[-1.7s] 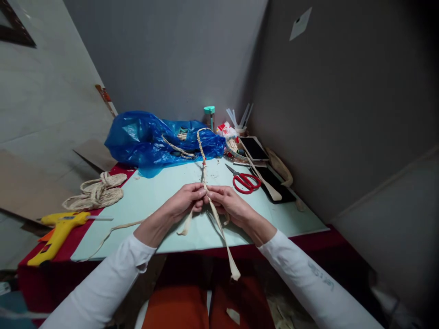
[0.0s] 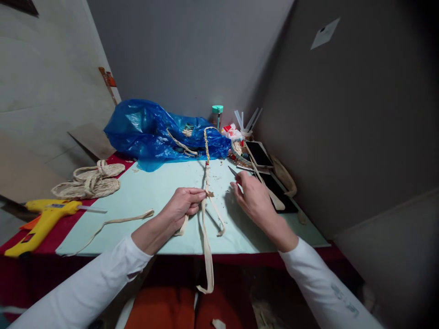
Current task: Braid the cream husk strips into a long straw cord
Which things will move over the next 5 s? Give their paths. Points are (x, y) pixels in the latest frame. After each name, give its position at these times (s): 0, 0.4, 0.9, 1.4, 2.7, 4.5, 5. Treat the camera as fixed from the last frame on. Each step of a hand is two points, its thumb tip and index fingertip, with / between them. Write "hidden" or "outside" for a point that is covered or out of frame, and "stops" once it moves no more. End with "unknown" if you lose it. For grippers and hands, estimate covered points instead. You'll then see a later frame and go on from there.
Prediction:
red-handled scissors: (235, 175) (233, 178) (235, 178) (223, 205) (243, 189) (246, 185) (246, 185)
thin wavy husk strip: (111, 221) (111, 221) (111, 221) (111, 221) (111, 221) (111, 221) (62, 275)
right hand: (234, 186)/(234, 186) (236, 184)/(239, 182) (238, 186)/(240, 173) (223, 218)/(224, 201) (247, 193)/(249, 189) (229, 259)/(215, 250) (82, 269)/(85, 252)

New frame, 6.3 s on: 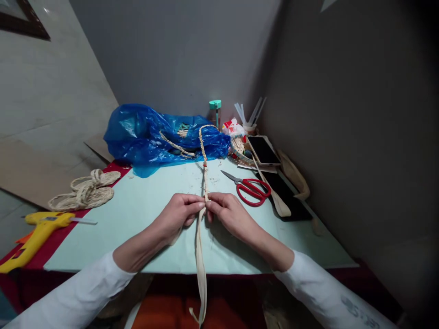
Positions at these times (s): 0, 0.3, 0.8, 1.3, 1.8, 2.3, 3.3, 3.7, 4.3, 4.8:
braided cream husk cord: (206, 187) (204, 187) (202, 186) (197, 185) (198, 183) (200, 180) (201, 185) (196, 186) stops
left hand: (207, 205)/(211, 214) (207, 205)/(208, 210) (204, 204)/(207, 207) (200, 202)/(204, 201) (200, 206)/(199, 203) (203, 221)/(209, 217) (206, 209)/(205, 220) (201, 211)/(206, 211) (191, 215)/(190, 224) (198, 216)/(197, 228)
right hand: (208, 203)/(210, 218) (210, 207)/(208, 213) (201, 221)/(196, 218) (204, 201)/(204, 201) (196, 200)/(203, 213) (200, 201)/(199, 215) (208, 212)/(209, 222) (202, 225)/(198, 225) (199, 211)/(208, 225) (201, 211)/(201, 220)

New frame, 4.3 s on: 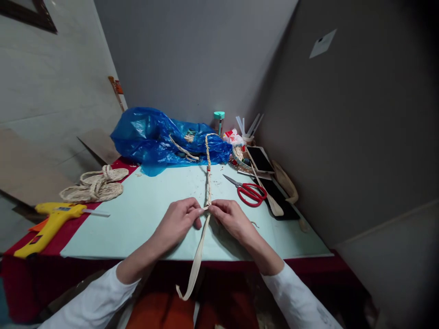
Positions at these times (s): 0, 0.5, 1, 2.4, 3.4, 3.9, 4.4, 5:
left hand: (204, 209)/(202, 218) (212, 210)/(209, 220) (215, 212)/(215, 213) (211, 225)/(211, 234) (216, 212)/(213, 223) (211, 213)/(211, 218) (209, 217)/(209, 216) (221, 243)/(218, 259)
right hand: (209, 207)/(217, 220) (215, 205)/(213, 214) (221, 213)/(220, 218) (210, 206)/(206, 218) (221, 220)/(220, 223) (210, 227)/(209, 232) (206, 209)/(206, 223) (217, 209)/(210, 216)

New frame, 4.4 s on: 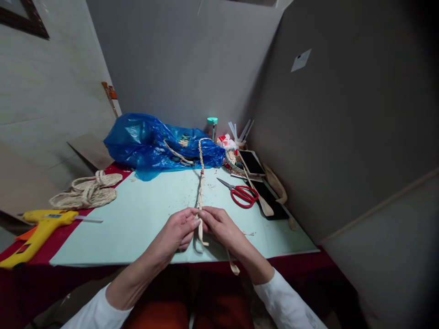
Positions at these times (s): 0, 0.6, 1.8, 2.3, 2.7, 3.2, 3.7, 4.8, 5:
narrow tapered husk strip: (256, 192) (256, 192) (256, 192) (246, 175) (244, 179) (238, 192) (216, 221) (214, 220) (222, 228)
left hand: (203, 219)/(203, 219) (214, 243)/(211, 260) (212, 215)/(212, 223) (209, 214)/(212, 221) (209, 215)/(212, 218) (208, 214)/(214, 215) (208, 214)/(214, 210) (207, 216)/(208, 213) (205, 217)/(206, 214)
right hand: (200, 211)/(200, 225) (210, 211)/(204, 218) (215, 222)/(212, 227) (249, 184)/(250, 186) unknown

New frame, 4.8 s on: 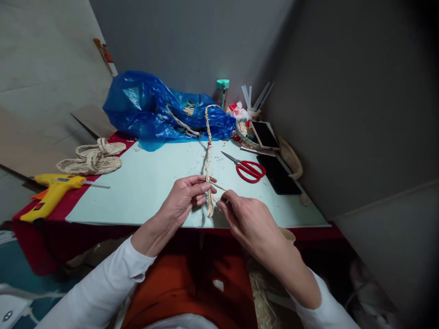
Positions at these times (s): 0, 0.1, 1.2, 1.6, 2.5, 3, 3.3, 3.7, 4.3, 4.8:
narrow tapered husk strip: (221, 190) (229, 198) (246, 238) (190, 252) hidden hidden hidden hidden hidden hidden
left hand: (214, 185)/(215, 183) (212, 186)/(213, 184) (206, 187)/(205, 187) (203, 189)/(203, 187) (211, 190)/(212, 192) (211, 192)/(215, 194) (211, 192)/(214, 191) (209, 191)/(210, 193) (198, 192)/(200, 192) (211, 217)/(214, 225)
right hand: (223, 205)/(224, 208) (234, 217)/(235, 227) unknown

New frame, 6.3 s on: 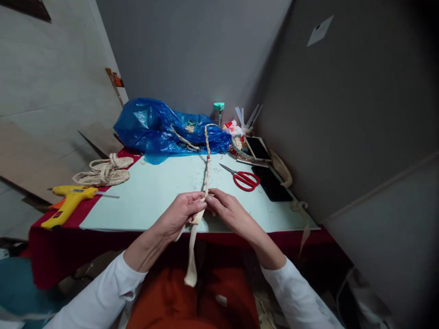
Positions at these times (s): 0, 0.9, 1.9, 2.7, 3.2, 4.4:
braided cream husk cord: (207, 177) (211, 178) (213, 173) (212, 175) (207, 176) (209, 153)
wide cream husk leaf: (281, 168) (281, 168) (281, 168) (278, 153) (235, 188) (219, 204)
left hand: (212, 203)/(214, 202) (210, 226)/(213, 235) (218, 199)/(211, 208) (216, 196)/(215, 206) (212, 196)/(211, 191) (215, 200)/(212, 205)
right hand: (211, 194)/(209, 203) (210, 197)/(204, 204) (223, 220)/(216, 211) (287, 162)/(284, 160) (238, 186)/(234, 179) (214, 201)/(213, 202)

